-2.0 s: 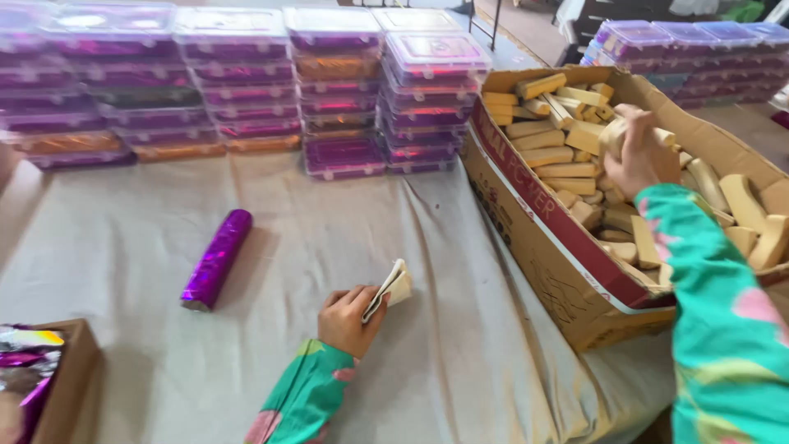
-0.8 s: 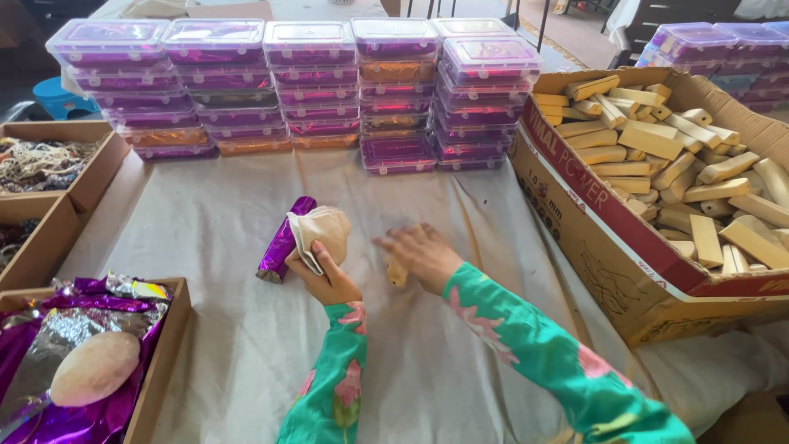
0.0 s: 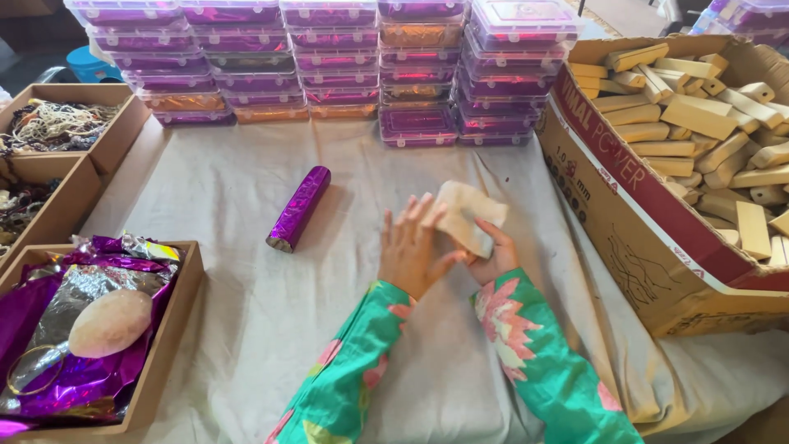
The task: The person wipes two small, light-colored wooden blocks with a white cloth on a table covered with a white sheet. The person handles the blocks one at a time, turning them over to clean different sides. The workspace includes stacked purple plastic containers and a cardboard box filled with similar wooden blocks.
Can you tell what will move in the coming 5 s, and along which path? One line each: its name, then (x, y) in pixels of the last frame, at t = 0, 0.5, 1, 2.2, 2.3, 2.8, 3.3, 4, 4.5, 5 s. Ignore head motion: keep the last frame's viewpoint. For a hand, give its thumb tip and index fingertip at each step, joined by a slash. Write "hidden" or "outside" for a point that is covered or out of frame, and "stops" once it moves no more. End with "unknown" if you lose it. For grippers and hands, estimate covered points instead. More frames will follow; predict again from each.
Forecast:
white cloth: (467, 215) (489, 207) (487, 207) (421, 246) (444, 233) (455, 229) (460, 226) (427, 242) (419, 249) (418, 247)
light wooden block: (416, 234) (422, 222) (437, 234) (442, 237) (435, 244) (437, 242) (440, 240) stops
left hand: (462, 258)/(442, 206) (387, 232)/(373, 204) (421, 255)/(409, 238) (421, 269)/(407, 242) (424, 267)/(409, 242) (423, 265)/(408, 243) (426, 262)/(412, 243) (421, 262)/(407, 242) stops
right hand: (485, 216)/(468, 208) (504, 210)/(493, 200) (485, 215)/(484, 196) (421, 275)/(408, 244) (439, 259)/(427, 243) (446, 251)/(438, 235) (452, 242)/(450, 221) (422, 265)/(423, 241) (414, 269)/(408, 248) (413, 269)/(404, 250)

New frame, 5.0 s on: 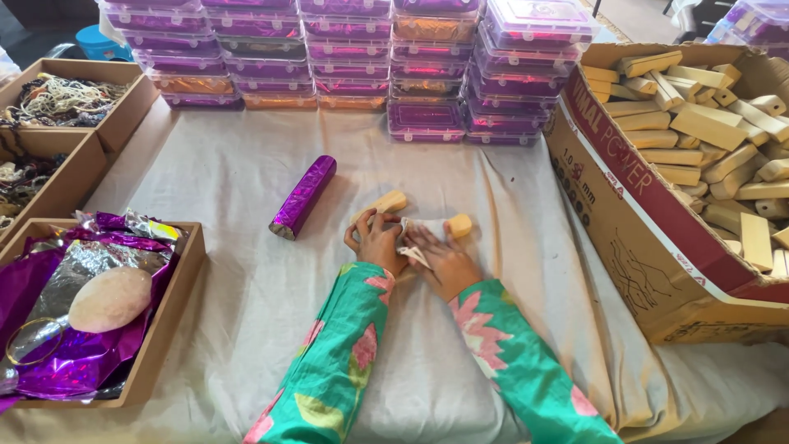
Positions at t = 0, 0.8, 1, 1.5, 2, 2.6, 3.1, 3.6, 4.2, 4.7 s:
white cloth: (419, 241) (462, 225) (421, 237) (426, 235) (424, 231) (455, 222) (448, 224) stops
light wooden block: (446, 231) (439, 233) (447, 231) (448, 230) (449, 230) (439, 232) (434, 235) stops
right hand: (413, 262)/(406, 243) (449, 244)/(450, 228) (416, 263)/(409, 238) (429, 262)/(411, 236) (440, 258)/(414, 235) (466, 247)/(440, 224) (452, 252)/(428, 227) (448, 254)/(430, 225) (444, 259)/(429, 223) (442, 260)/(429, 224)

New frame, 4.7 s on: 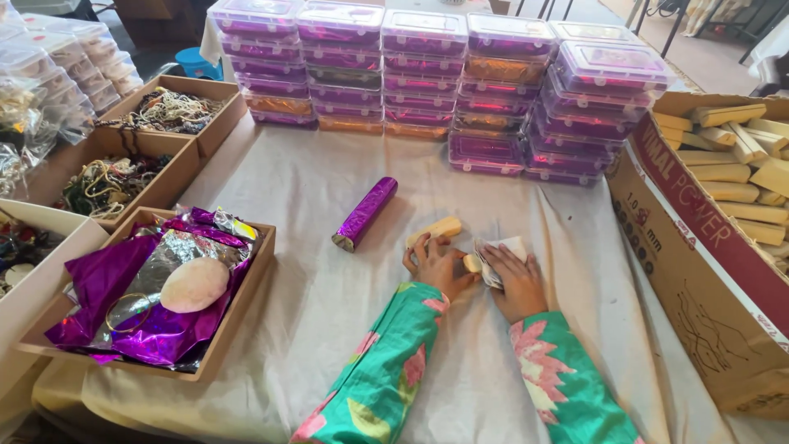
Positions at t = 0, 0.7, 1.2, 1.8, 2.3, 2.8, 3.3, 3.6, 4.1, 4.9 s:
white cloth: (501, 257) (499, 256) (497, 260) (492, 258) (487, 261) (486, 253) (480, 259) (510, 250) (487, 256) (518, 247)
light wooden block: (483, 260) (482, 260) (479, 263) (486, 262) (497, 259) (498, 246) (495, 252) (487, 257) (489, 252) (495, 260)
left hand: (478, 280)/(465, 258) (476, 282)/(465, 257) (475, 284)/(465, 262) (483, 284)/(464, 257) (474, 281)/(465, 261) (465, 271)/(468, 250) (460, 272)/(462, 237) (468, 272)/(466, 237) (469, 272)/(463, 236) (475, 276)/(466, 234)
right hand: (494, 287)/(483, 249) (494, 286)/(482, 249) (502, 293)/(479, 253) (489, 286)/(481, 254) (482, 283)/(476, 257) (490, 284)/(476, 252) (484, 289)/(465, 256) (523, 282)/(497, 246) (502, 281)/(474, 259) (523, 274)/(507, 247)

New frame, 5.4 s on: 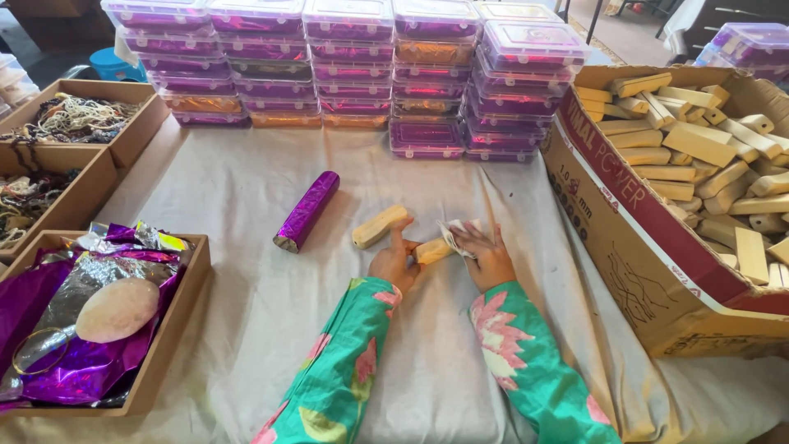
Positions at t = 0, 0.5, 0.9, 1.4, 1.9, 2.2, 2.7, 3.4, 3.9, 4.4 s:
white cloth: (464, 236) (464, 237) (441, 244) (436, 247) (473, 241) (457, 237) (470, 232) (429, 252) stops
left hand: (421, 264)/(408, 219) (422, 266)/(414, 222) (421, 266)/(415, 221) (421, 265)/(413, 221) (423, 268)/(422, 226) (429, 267)/(422, 225) (432, 264)/(424, 241) (420, 272)/(408, 228) stops
right hand: (468, 257)/(453, 236) (468, 251)/(453, 235) (450, 263)/(427, 247) (443, 267)/(425, 252) (476, 236)/(475, 226) (461, 242)/(459, 231) (471, 233)/(472, 225) (431, 274)/(422, 262) (428, 276)/(417, 251) (440, 273)/(418, 258)

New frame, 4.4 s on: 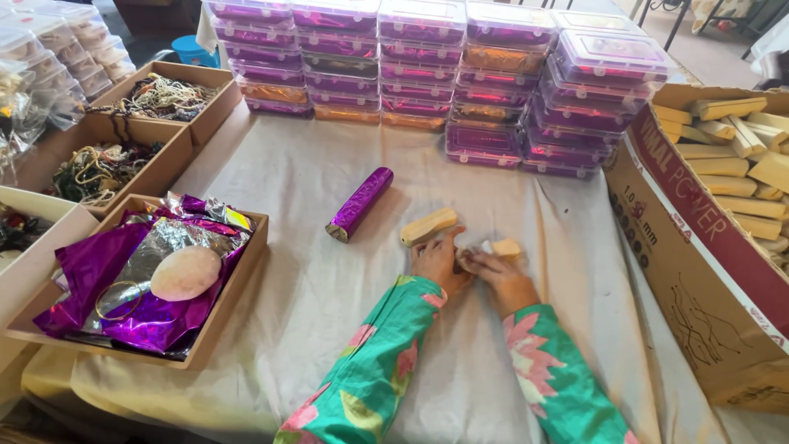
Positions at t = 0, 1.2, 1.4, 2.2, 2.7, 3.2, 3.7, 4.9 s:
white cloth: (476, 253) (504, 239) (477, 254) (494, 249) (487, 251) (485, 256) (486, 252) (490, 247)
right hand: (488, 277)/(467, 260) (493, 264)/(500, 235) (467, 278)/(463, 255) (507, 273)/(488, 250) (505, 276)/(485, 254) (498, 275)/(485, 261) (499, 270)/(480, 255) (498, 268)/(482, 254)

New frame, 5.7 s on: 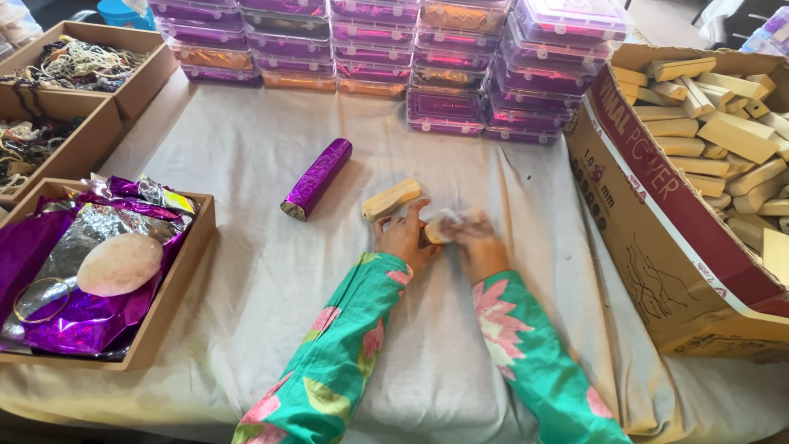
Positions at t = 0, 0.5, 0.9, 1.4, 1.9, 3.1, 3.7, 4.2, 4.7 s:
white cloth: (452, 222) (457, 221) (470, 213) (464, 213) (467, 210) (430, 221) (436, 218) (443, 214) (444, 215)
right hand: (468, 241)/(447, 227) (467, 239)/(449, 223) (485, 232)/(469, 216) (481, 234)/(462, 214) (483, 228)/(464, 210) (455, 239)/(433, 216) (453, 242)/(431, 217) (463, 239)/(442, 214) (460, 232)/(442, 218)

